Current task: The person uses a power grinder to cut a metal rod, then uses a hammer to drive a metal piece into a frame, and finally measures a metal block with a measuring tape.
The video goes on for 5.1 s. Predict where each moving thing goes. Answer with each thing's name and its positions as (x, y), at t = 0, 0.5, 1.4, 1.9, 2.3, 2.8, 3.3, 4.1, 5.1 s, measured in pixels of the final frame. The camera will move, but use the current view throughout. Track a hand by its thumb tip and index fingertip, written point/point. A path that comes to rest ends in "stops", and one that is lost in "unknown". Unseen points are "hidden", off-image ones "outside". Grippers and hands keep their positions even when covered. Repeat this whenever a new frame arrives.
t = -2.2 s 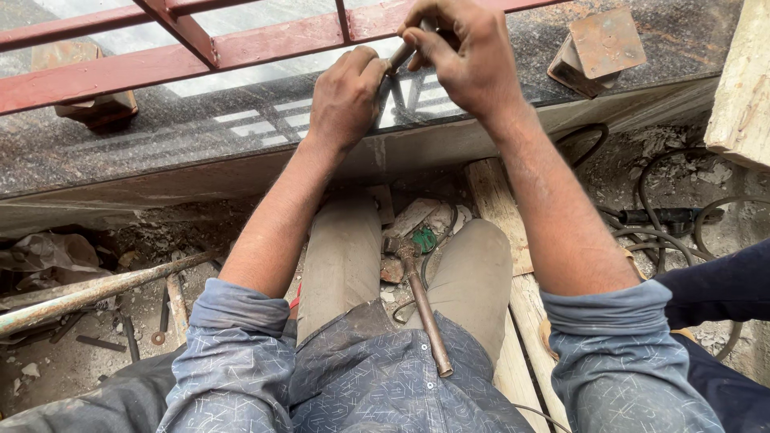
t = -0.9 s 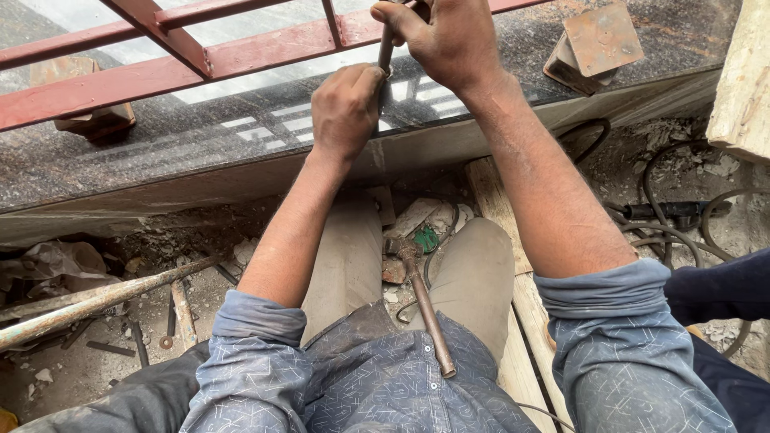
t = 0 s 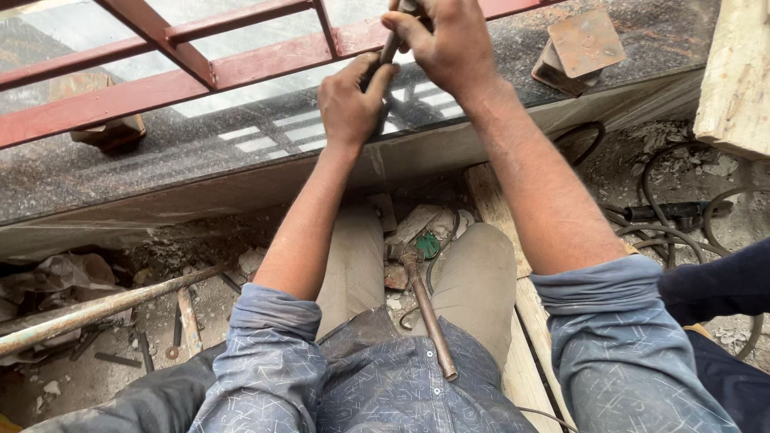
short dark metal rod: (391, 42) (380, 42) (371, 26) (375, 26) (376, 27) (377, 41) (379, 42) hidden hidden
metal-handled hammer: (425, 301) (425, 301) (440, 301) (494, 11) (463, 3) (458, 58) (451, 104) (512, 312) (524, 310)
small pale wooden block: (414, 223) (414, 223) (414, 223) (414, 223) (414, 223) (414, 223) (414, 223) (414, 223) (430, 220)
left hand: (396, 67)/(386, 59) (388, 40)/(364, 34) (393, 28)/(377, 38) (398, 33)/(376, 40) (398, 35)/(378, 33) (380, 72)/(369, 72) (381, 77)/(375, 89) (410, 231)/(409, 225) (412, 227)/(412, 226)
right hand: (392, 16)/(399, 18) (361, 16)/(375, 20) (423, 282)/(427, 244) (477, 42)/(480, 19) (446, 18)/outside (469, 91)/(473, 48) (458, 134)/(469, 98) (503, 309)/(502, 317) (509, 311)/(520, 315)

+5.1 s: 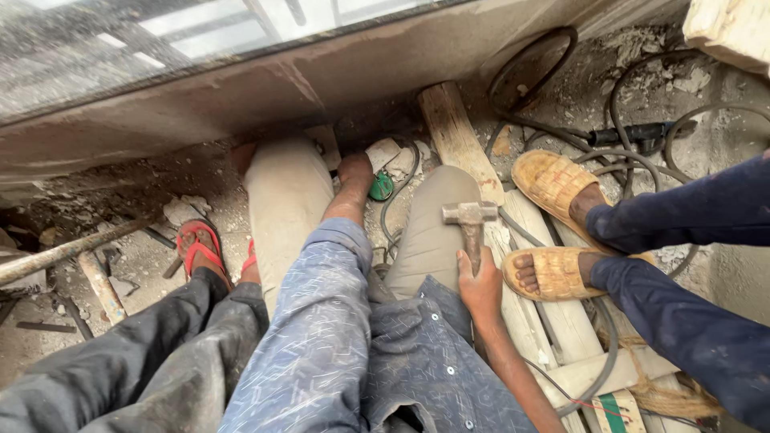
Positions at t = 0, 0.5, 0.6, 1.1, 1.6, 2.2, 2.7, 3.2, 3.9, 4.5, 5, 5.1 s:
metal-handled hammer: (474, 253) (472, 251) (473, 249) (468, 219) (408, 22) outside (422, 5) outside outside outside outside outside
small pale wooden block: (381, 154) (430, 130) (436, 131) outside outside outside outside outside outside outside stops
left hand: (362, 163)/(363, 162) (418, 141)/(412, 112) (408, 136)/(403, 105) outside outside outside outside outside (219, 44)/(173, 4) (258, 68)/(202, 18) (259, 61)/(208, 13) (261, 62)/(206, 11)
right hand: (460, 252)/(472, 255) (459, 252)/(469, 255) (460, 254)/(469, 259) (462, 231)/(462, 217) (397, 58)/(412, 13) (376, 29)/outside (414, 38)/outside (367, 16)/outside outside outside outside outside

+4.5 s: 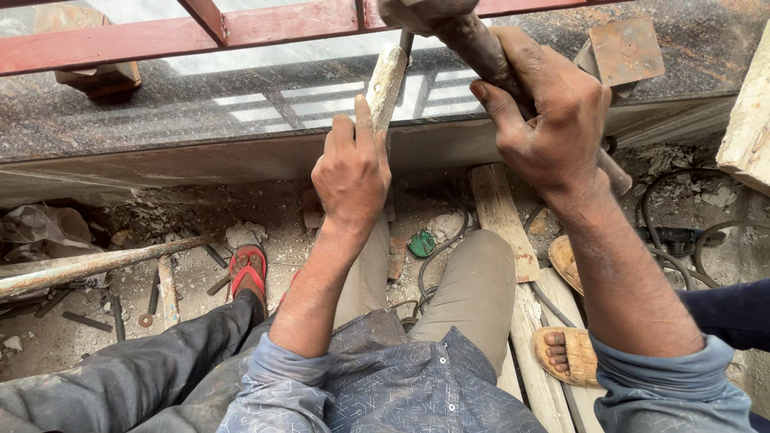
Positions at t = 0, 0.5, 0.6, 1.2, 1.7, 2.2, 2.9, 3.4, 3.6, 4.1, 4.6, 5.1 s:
metal-handled hammer: (487, 58) (469, 43) (463, 70) (517, 64) (490, 45) (467, 47) (561, 19) (513, 21) (546, 18) (544, 14) (480, 40) (495, 30)
small pale wooden block: (383, 94) (384, 91) (382, 91) (357, 99) (376, 118) (401, 119) (443, 221) stops
left hand: (382, 136)/(358, 98) (385, 130)/(363, 95) (387, 132)/(363, 94) (358, 127)/(334, 83) (377, 128)/(353, 93) (399, 145)/(388, 105) (421, 69)/(391, 75) (369, 59)/(370, 59) (364, 78)/(368, 74) (423, 69)/(385, 66) (424, 71)/(380, 60) (420, 57)/(396, 43)
right hand: (480, 85)/(492, 39) (466, 71)/(477, 33) (463, 88)/(470, 56) (503, 88)/(516, 48) (473, 70)/(484, 15) (453, 67)/(470, 38) (536, 33)/(548, 19) (510, 49)/(512, 27) (525, 30)/(523, 16) (525, 20)/outside (482, 66)/(500, 44) (493, 50)/(508, 26)

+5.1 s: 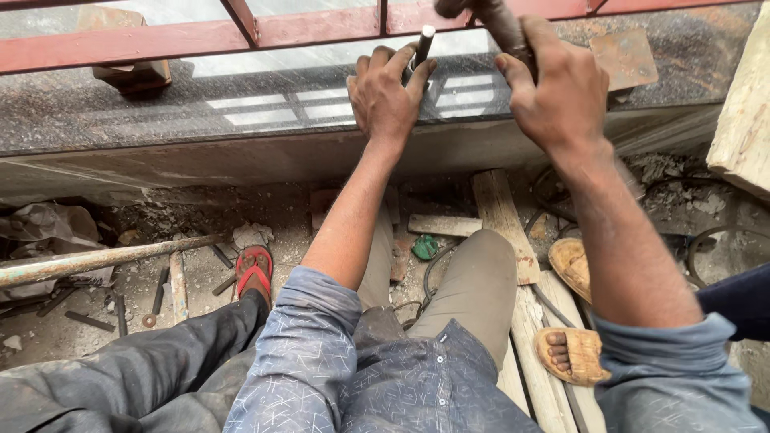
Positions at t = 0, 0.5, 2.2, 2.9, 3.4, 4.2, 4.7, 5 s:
metal-handled hammer: (510, 36) (502, 68) (523, 244) stops
rusty metal block with square plates: (622, 63) (622, 63) (681, 44) (645, 78) (626, 96) (637, 152) (589, 190) (555, 232)
left hand: (433, 65)/(410, 52) (427, 59)/(419, 59) (604, 105)/(600, 23) unknown
right hand: (504, 57)/(517, 36) (500, 100)/(507, 74) (597, 74)/(711, 17) unknown

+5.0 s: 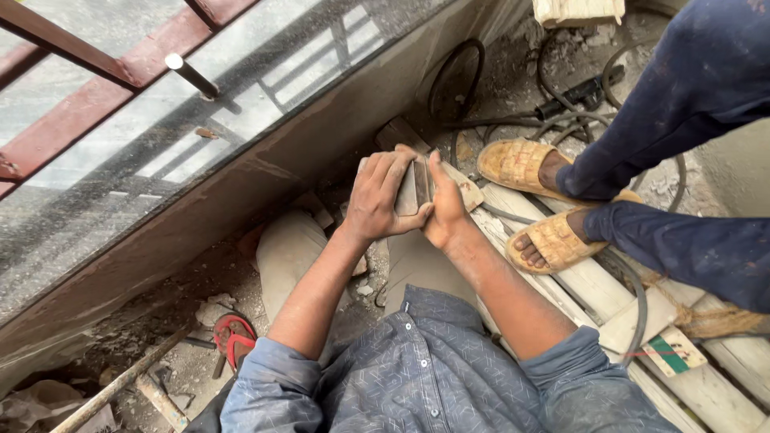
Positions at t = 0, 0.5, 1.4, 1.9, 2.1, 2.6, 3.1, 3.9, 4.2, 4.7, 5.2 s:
rusty metal block with square plates: (411, 186) (365, 229) (323, 209) (318, 225) (354, 238) (367, 245) (443, 295) (435, 303) stops
green measuring tape: hidden hidden (377, 230) (377, 216) (407, 229) (437, 261) (501, 264) (480, 277) (478, 281) (476, 283) (476, 275)
left hand: (431, 204)/(409, 154) (378, 252)/(354, 209) (347, 220)/(298, 186) (307, 227)/(317, 195) (339, 241)/(353, 207) (354, 247)/(371, 214) (464, 318)/(455, 265) (444, 283)/(451, 270) (447, 288)/(453, 272) (440, 289)/(439, 276) (421, 246)/(430, 239)
right hand: (439, 150)/(399, 145) (401, 201)/(374, 200) (372, 230)/(387, 225) (372, 214)/(371, 196) (394, 236)/(394, 216) (433, 272)/(428, 241) (488, 274)/(488, 248) (472, 287)/(467, 263) (470, 291)/(462, 267) (469, 292)/(461, 268) (464, 288)/(461, 266)

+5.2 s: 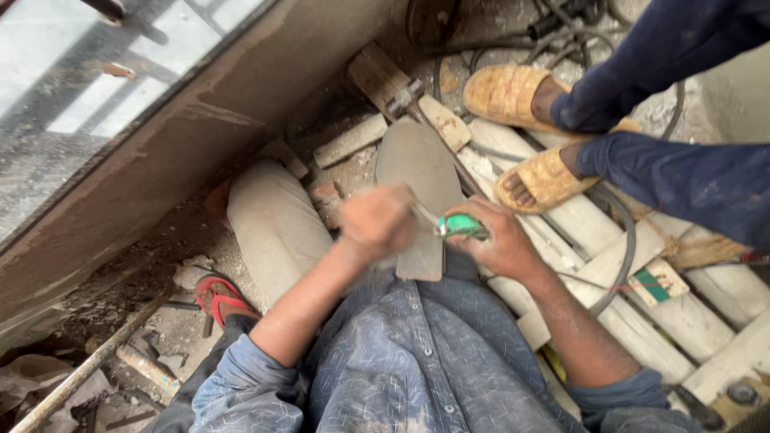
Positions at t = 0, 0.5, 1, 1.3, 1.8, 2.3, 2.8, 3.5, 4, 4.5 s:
rusty metal block with square plates: (420, 256) (424, 251) (381, 230) (375, 227) (376, 230) (399, 226) (395, 222) (369, 211) (412, 220) (400, 213)
green measuring tape: (462, 226) (556, 225) (550, 239) (553, 229) (549, 228) (447, 254) (436, 258) (446, 287) stops
left hand: (401, 202)/(410, 194) (419, 283)/(422, 221) (392, 256)/(377, 201) (391, 254)/(373, 198) (391, 259)/(376, 201) (412, 270)/(404, 194) (413, 266)/(400, 188) (380, 251)/(381, 174) (412, 254)/(417, 195) (402, 225)/(396, 192)
right hand: (450, 241)/(446, 218) (546, 234)/(534, 210) (554, 258)/(522, 226) (559, 249)/(526, 218) (554, 252)/(523, 220) (440, 266)/(424, 238) (440, 246)/(421, 230) (430, 302)/(426, 276) (417, 264)/(444, 194) (437, 253)/(422, 192)

